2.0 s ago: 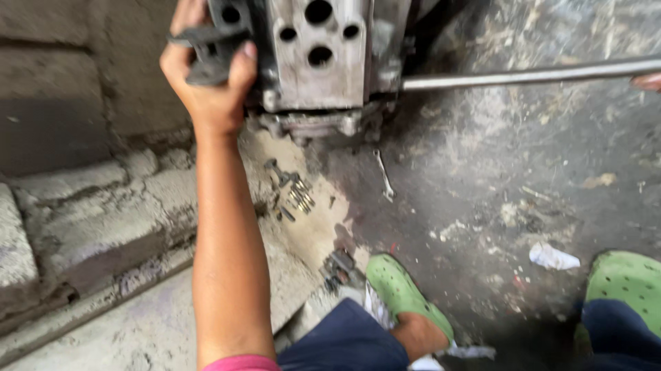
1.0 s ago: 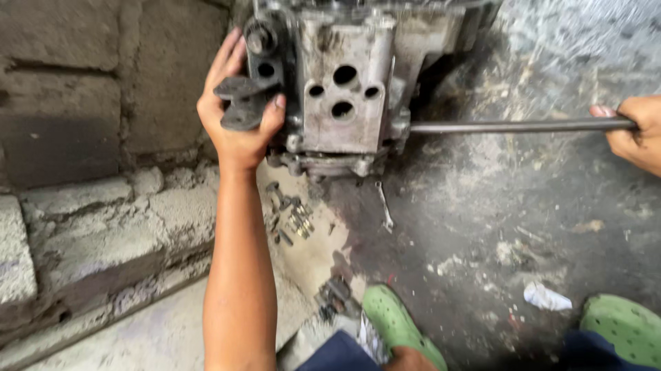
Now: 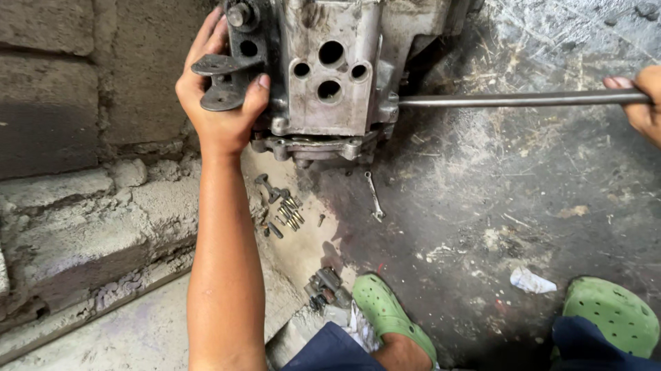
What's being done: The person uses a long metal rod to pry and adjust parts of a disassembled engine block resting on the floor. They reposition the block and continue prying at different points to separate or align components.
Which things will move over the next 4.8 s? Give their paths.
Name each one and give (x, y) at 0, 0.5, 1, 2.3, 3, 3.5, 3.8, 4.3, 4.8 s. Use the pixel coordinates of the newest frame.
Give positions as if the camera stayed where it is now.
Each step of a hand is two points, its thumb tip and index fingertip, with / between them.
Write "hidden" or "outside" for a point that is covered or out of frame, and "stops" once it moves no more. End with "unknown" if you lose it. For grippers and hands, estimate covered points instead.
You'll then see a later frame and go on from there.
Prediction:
grey metal engine block: (333, 70) (323, 91) (325, 94) (326, 81) (323, 70) (328, 62) (328, 65) (323, 87) (319, 107)
long metal pry bar: (547, 99) (550, 111) (532, 122) (538, 119) (538, 109) (532, 136) (548, 144) (515, 152) (514, 152)
left hand: (263, 81)/(227, 19) (261, 83)/(233, 42) (258, 78)/(237, 63) (257, 78)/(222, 22) (255, 75)/(221, 19) stops
right hand: (601, 72)/(630, 101) (603, 90)/(628, 119) (588, 119)/(610, 142) (588, 126)/(618, 147) (590, 105)/(618, 120) (605, 118)/(639, 140) (610, 131)/(632, 161) (572, 174)/(597, 193) (575, 191)/(595, 202)

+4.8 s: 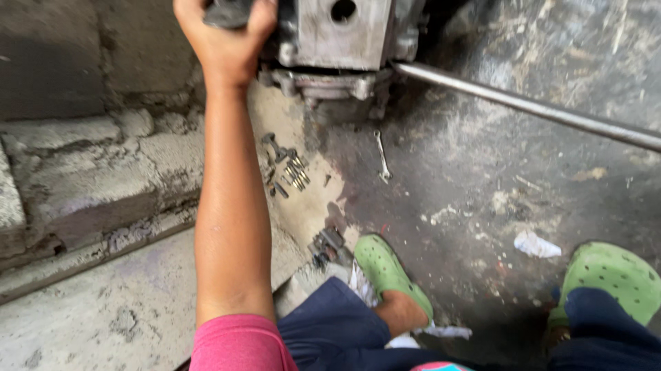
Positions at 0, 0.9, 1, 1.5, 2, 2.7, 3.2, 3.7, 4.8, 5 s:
grey metal engine block: (330, 49) (336, 24) (337, 22) (342, 20) outside outside (334, 1) outside stops
long metal pry bar: (537, 107) (560, 112) (562, 109) (566, 87) (584, 38) (589, 58) (523, 100) (524, 121) (523, 145) (521, 118)
right hand: (598, 150)/(618, 162) (612, 150)/(635, 162) (625, 140)/(645, 153) (609, 112)/(636, 112) (586, 63)/(613, 58) (564, 62)/(586, 54) (533, 103)/(545, 110) (518, 124)/(527, 130) (523, 151)/(531, 156) (530, 133)/(535, 137)

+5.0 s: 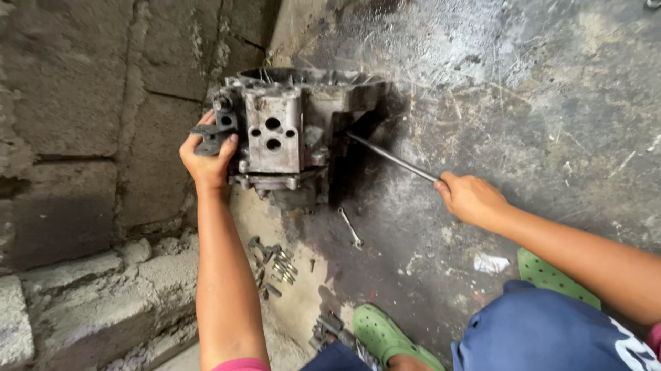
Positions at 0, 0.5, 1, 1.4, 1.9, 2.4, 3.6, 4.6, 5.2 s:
grey metal engine block: (289, 134) (294, 134) (302, 133) (298, 134) (303, 129) (300, 133) (300, 133) (280, 143) (279, 140)
long metal pry bar: (432, 178) (435, 148) (412, 158) (431, 191) (420, 198) (395, 211) (422, 232) (430, 236) (430, 236)
left hand: (234, 138)/(218, 115) (240, 143)/(221, 119) (253, 133)/(233, 108) (252, 126)/(233, 103) (255, 119)/(235, 99) (255, 123)/(235, 102) (253, 114)/(237, 94) (268, 124)/(245, 104) (258, 121)/(235, 104)
right hand: (441, 186)/(448, 188) (436, 160)/(438, 159) (430, 173)/(427, 156) (443, 200)/(436, 181) (417, 191)/(407, 191) (392, 189)/(394, 184) (417, 236)/(429, 220) (298, 99)/(304, 90) (284, 86)/(290, 76)

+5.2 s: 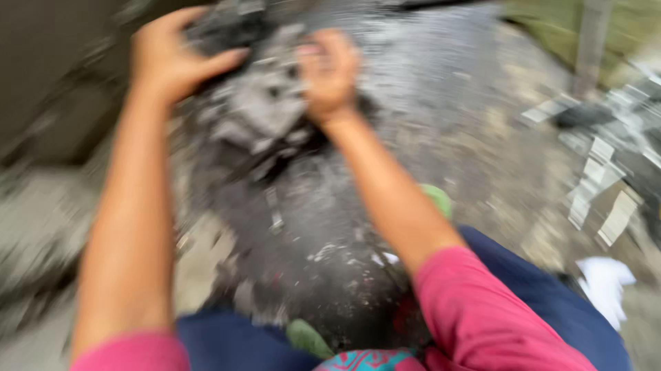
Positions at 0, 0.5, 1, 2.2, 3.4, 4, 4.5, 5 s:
grey metal engine block: (258, 98) (263, 99) (267, 133) (275, 136) (265, 79) (271, 88) (271, 91) (265, 77)
long metal pry bar: (358, 235) (358, 235) (358, 235) (358, 235) (358, 235) (358, 235) (358, 235) (363, 213)
left hand: (234, 62)/(201, 20) (238, 78)/(194, 46) (276, 174)/(200, 123) (281, 182)/(237, 144) (201, 56)/(199, 64) (204, 70)/(200, 71) (202, 66)/(199, 77) (180, 49)/(196, 70)
right hand: (301, 46)/(310, 38) (313, 49)/(327, 55) (370, 105)/(366, 126) (374, 114)/(367, 132) outside/(311, 23) (308, 6)/(313, 31) (310, 11)/(316, 35) (357, 192)/(374, 189)

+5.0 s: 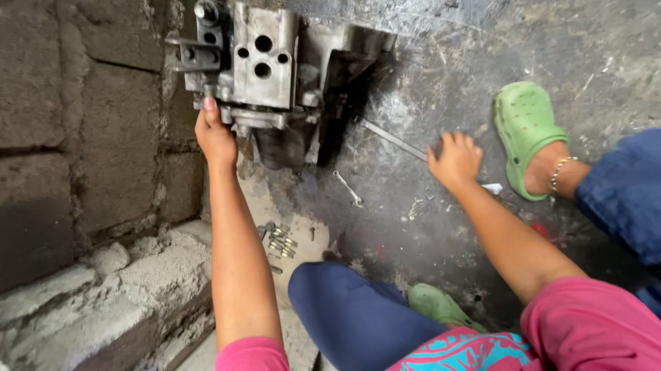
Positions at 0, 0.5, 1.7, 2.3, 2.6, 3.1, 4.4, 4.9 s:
grey metal engine block: (277, 80) (276, 74) (270, 77) (263, 76) (258, 78) (253, 74) (275, 122) (268, 89)
long metal pry bar: (426, 157) (441, 168) (414, 156) (407, 163) (409, 162) (394, 180) (372, 202) (373, 187)
left hand: (205, 96)/(226, 107) (196, 94)/(219, 94) (195, 101)/(215, 96) (174, 85)/(196, 76) (169, 84)/(198, 70) (148, 76)/(179, 57) (193, 71)/(150, 56) (197, 57)/(146, 33)
right hand: (413, 140)/(430, 129) (446, 167)/(453, 162) (401, 171)/(399, 152) (391, 173)/(390, 157) (387, 174)/(389, 162) (377, 168)/(383, 143) (372, 200)/(375, 168) (357, 194)/(367, 164)

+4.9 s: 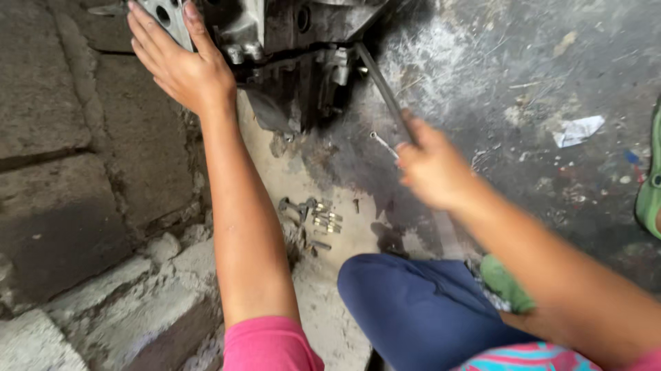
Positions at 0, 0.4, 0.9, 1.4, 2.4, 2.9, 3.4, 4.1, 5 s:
grey metal engine block: (279, 52) (278, 53) (280, 47) (313, 63) (277, 61) (274, 49) (267, 43) stops
long metal pry bar: (411, 139) (390, 158) (404, 152) (369, 151) (324, 193) (320, 140) (343, 169) (422, 146) (370, 133)
left hand: (190, 25)/(135, 10) (180, 28)/(129, 10) (194, 28)/(138, 11) (246, 70)/(224, 61) (332, 220)/(355, 226) (330, 113)/(364, 125) (352, 190)/(385, 185) (433, 178)/(420, 167) (508, 207)/(517, 206)
right hand: (394, 154)/(402, 115) (383, 141)/(399, 104) (390, 135)/(391, 112) (356, 158)/(360, 138) outside outside (311, 35)/(307, 50) (397, 98)/(403, 109) (348, 106)/(362, 128)

